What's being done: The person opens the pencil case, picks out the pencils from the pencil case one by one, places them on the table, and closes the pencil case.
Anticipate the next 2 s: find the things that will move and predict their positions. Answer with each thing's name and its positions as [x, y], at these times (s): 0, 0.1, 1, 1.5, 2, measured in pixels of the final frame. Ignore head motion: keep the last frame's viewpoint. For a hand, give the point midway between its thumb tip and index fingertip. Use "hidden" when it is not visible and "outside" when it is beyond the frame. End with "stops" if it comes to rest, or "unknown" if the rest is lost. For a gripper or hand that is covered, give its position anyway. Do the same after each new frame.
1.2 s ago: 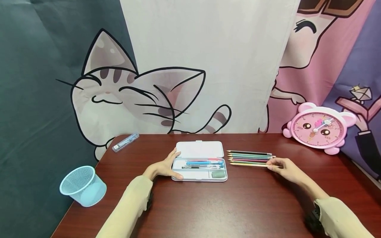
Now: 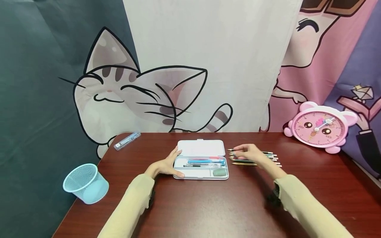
left hand: [183, 163] [183, 163] [178, 150] stops
right hand: [235, 152] [228, 152] [223, 151] [224, 142] [223, 142]

